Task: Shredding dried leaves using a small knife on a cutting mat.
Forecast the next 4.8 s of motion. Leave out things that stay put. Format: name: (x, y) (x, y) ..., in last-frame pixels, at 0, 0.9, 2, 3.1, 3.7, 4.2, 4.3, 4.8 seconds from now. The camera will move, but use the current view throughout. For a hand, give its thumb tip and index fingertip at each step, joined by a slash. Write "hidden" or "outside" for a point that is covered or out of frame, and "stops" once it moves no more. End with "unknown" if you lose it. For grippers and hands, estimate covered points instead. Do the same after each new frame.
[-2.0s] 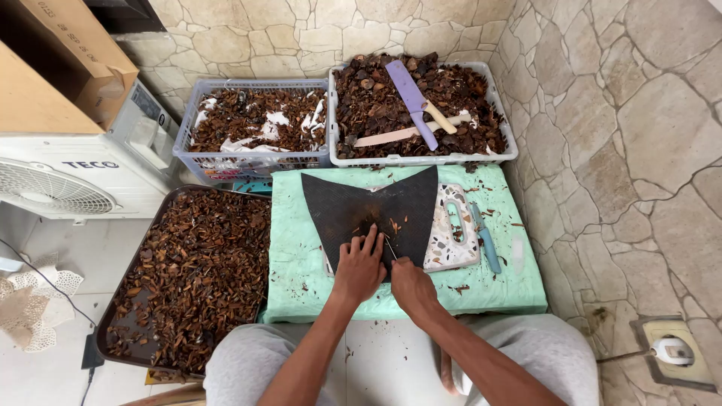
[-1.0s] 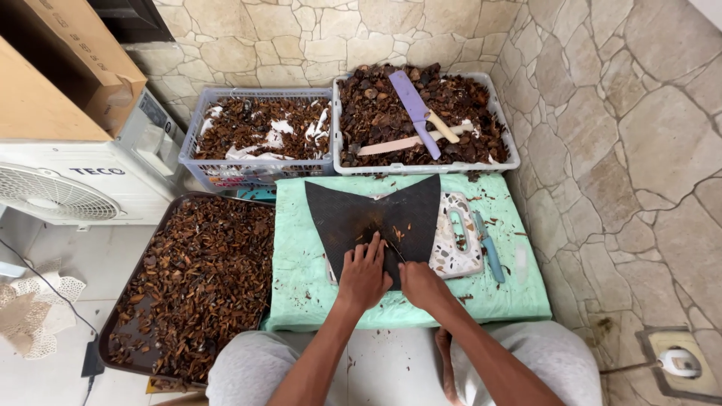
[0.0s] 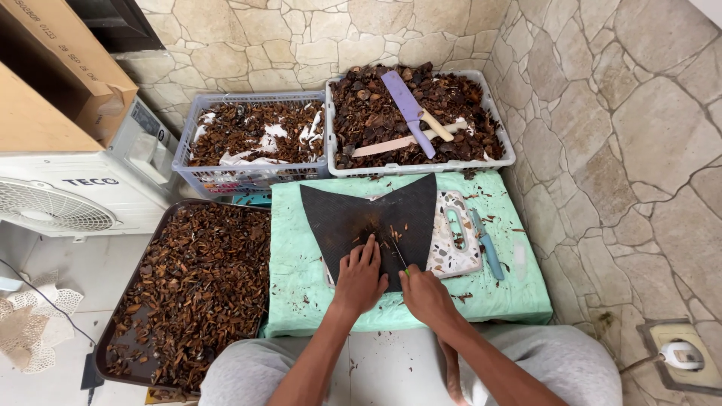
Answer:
left hand: (384, 274)/(377, 245) (384, 276)/(377, 247) (384, 277)/(379, 246) (383, 273)/(381, 251) (346, 251)/(341, 252) (340, 273)/(338, 268) (340, 270)/(340, 267) (366, 239)/(363, 232)
right hand: (402, 275)/(409, 280) (394, 278)/(404, 286) (393, 278)/(401, 279) (388, 272)/(400, 279) (394, 273)/(403, 280) stops

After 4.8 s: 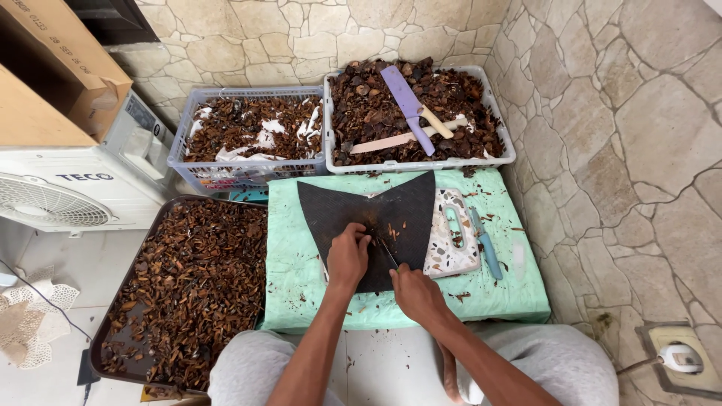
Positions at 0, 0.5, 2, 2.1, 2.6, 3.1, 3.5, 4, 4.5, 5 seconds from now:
left hand: (365, 238)/(362, 230) (365, 251)/(367, 246) (372, 259)/(370, 243) (372, 259)/(371, 241) (373, 259)/(372, 241) (371, 260)/(370, 241) (377, 267)/(362, 241) (380, 269)/(361, 235) (359, 302)/(350, 288) (346, 291)/(349, 288)

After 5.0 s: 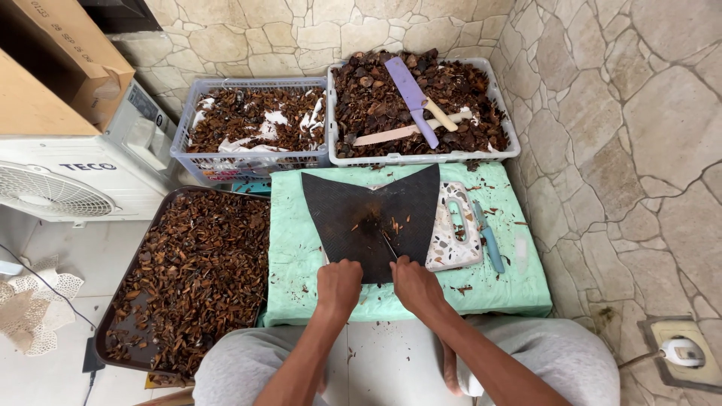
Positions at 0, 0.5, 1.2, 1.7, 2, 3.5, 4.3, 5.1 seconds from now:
left hand: (347, 284)/(349, 282) (365, 252)/(364, 249) (367, 239)/(363, 236) (370, 239)/(366, 238) (371, 243)/(367, 237) (372, 268)/(371, 241) stops
right hand: (392, 265)/(405, 266) (392, 267)/(404, 270) (393, 266)/(404, 271) (392, 270)/(403, 273) (391, 270)/(401, 273) (383, 268)/(394, 277) stops

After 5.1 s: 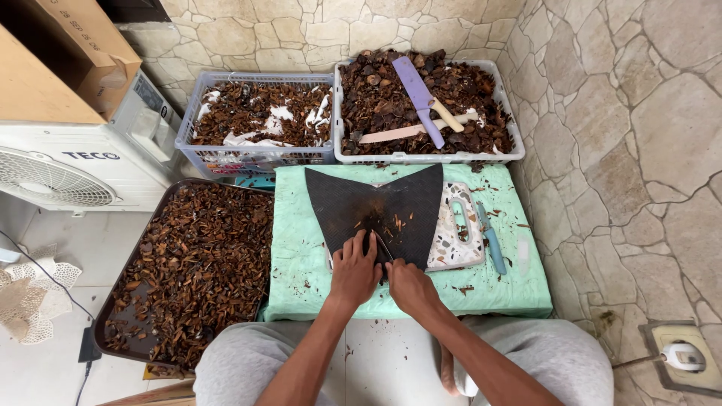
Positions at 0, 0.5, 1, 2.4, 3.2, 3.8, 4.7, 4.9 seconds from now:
small green-handled knife: (390, 256) (389, 257) (389, 257) (381, 256) (381, 253) (377, 246) (408, 245) (428, 234)
left hand: (378, 265)/(373, 236) (378, 265)/(373, 236) (377, 265)/(373, 235) (376, 265)/(370, 236) (374, 263)/(369, 235) (368, 266)/(369, 234) (372, 237)/(363, 221) (373, 233)/(368, 225)
right hand: (387, 267)/(398, 274) (387, 265)/(398, 274) (386, 266)/(398, 274) (380, 266)/(389, 273) (378, 267)/(387, 266) (378, 261)/(383, 260) (404, 254)/(416, 263) (425, 243)/(433, 244)

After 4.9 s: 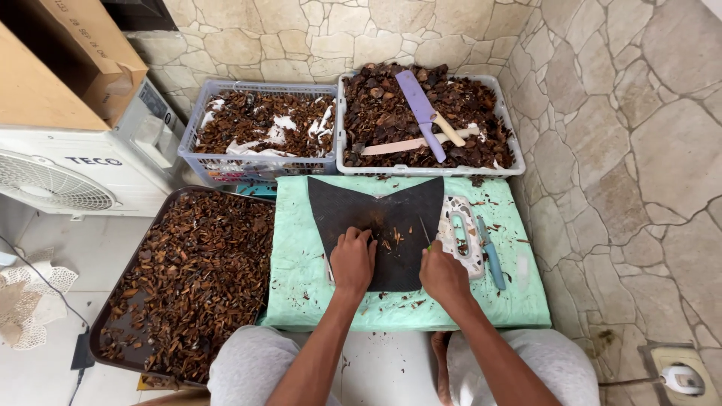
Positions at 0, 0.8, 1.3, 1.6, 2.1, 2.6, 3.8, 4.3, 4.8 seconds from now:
small bunch of dried leaves: (381, 238) (384, 235) (375, 237) (366, 239) (358, 238) (349, 247) (303, 264) (227, 349) outside
left hand: (374, 242)/(368, 234) (365, 245)/(367, 239) (359, 247)/(360, 243) (357, 240)/(367, 246) (348, 234)/(362, 251) (350, 239)/(350, 259) (304, 255)/(314, 269) unknown
right hand: (426, 252)/(433, 253) (381, 244)/(399, 226) (391, 241)/(392, 239) (370, 249)/(371, 242) (363, 232)/(361, 228) (380, 229)/(378, 226) (400, 238)/(396, 235) (398, 251)/(397, 250) (385, 257)/(387, 257)

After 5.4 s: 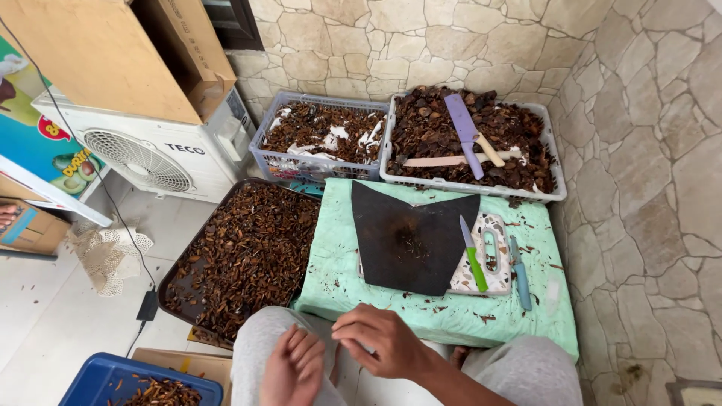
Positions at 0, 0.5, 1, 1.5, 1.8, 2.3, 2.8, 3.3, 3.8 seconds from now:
right hand: (343, 339)/(338, 340) (361, 324)/(359, 324) (362, 319)/(360, 319) (363, 311)/(363, 312) (363, 310)/(361, 310) (361, 314)/(362, 318) stops

